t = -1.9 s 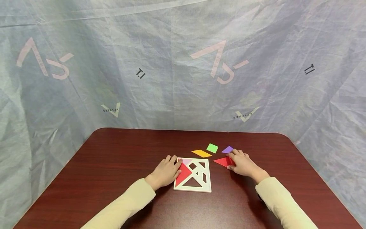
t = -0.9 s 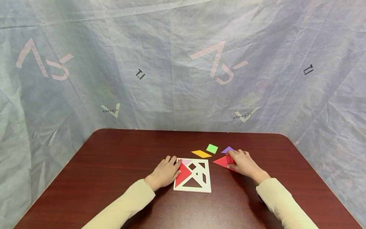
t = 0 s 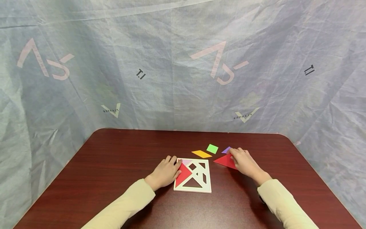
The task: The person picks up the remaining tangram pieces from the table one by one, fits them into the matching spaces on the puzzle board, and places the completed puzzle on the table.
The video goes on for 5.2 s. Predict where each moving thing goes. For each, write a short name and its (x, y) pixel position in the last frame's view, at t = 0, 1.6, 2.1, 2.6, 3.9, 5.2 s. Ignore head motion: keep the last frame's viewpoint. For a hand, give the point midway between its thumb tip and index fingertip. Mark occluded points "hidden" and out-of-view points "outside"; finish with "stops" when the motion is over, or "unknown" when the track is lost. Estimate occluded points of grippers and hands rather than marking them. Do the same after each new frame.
large red triangle piece: (228, 162) (215, 166) (209, 170) (203, 173) (193, 182) (190, 183)
right hand: (230, 157) (218, 160) (211, 164) (206, 168) (195, 176) (193, 178)

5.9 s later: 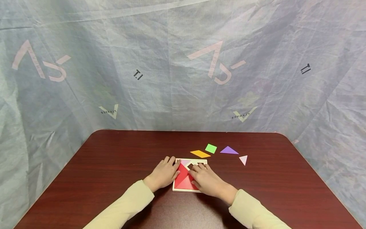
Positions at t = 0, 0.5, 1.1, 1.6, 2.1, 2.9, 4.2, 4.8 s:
right hand: (191, 178) (190, 179) (193, 181) (193, 183) (193, 183) (196, 177) (202, 158) (201, 155)

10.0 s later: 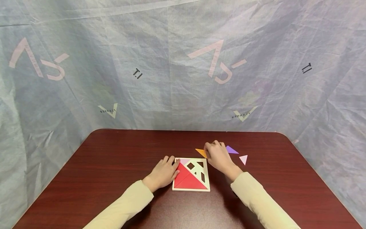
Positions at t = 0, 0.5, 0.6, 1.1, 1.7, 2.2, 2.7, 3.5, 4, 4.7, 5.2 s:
orange parallelogram piece: (204, 154) (202, 156) (202, 157) (200, 161) (200, 166) (201, 169) (202, 172) (202, 174) stops
right hand: (208, 153) (205, 155) (205, 155) (203, 159) (202, 162) (201, 164) (202, 168) (202, 170) (204, 170) (205, 172) (206, 173)

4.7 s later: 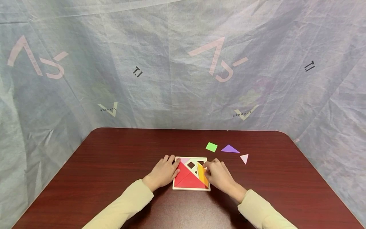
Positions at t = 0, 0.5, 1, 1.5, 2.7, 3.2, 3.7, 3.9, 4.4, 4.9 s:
right hand: (205, 172) (207, 173) (207, 173) (204, 173) (206, 178) (206, 172) (209, 161) (210, 156) (213, 152) (213, 149)

